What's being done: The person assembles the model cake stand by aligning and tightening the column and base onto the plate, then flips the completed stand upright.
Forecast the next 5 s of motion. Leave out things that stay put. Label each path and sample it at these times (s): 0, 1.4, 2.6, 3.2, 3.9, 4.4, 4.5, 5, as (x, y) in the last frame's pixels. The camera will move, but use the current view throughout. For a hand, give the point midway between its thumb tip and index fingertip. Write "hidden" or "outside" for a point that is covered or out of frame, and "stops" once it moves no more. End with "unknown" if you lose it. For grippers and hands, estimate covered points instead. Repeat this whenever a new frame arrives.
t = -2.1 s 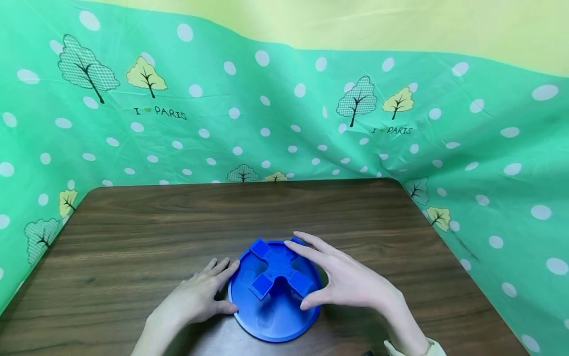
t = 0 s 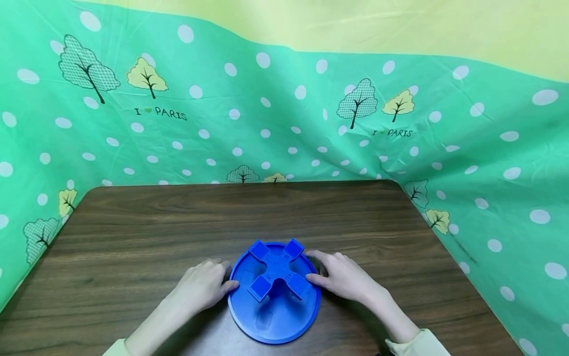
blue plastic model cake stand: (276, 287) (275, 274) (276, 243) (274, 226) (275, 222) (275, 222) (275, 223) (275, 227)
left hand: (239, 285) (234, 270) (232, 237) (231, 223) (235, 216) (234, 217) (234, 218) (236, 223)
right hand: (314, 267) (317, 252) (321, 220) (322, 210) (327, 212) (329, 214) (329, 214) (327, 218)

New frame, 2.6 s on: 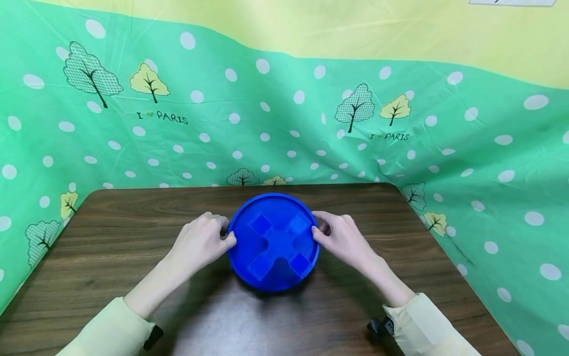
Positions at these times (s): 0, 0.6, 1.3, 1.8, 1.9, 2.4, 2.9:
blue plastic model cake stand: (275, 244) (274, 228) (275, 223) (274, 224) (274, 225) (274, 229) (275, 231)
left hand: (232, 239) (231, 225) (235, 218) (234, 219) (234, 219) (235, 224) (237, 231)

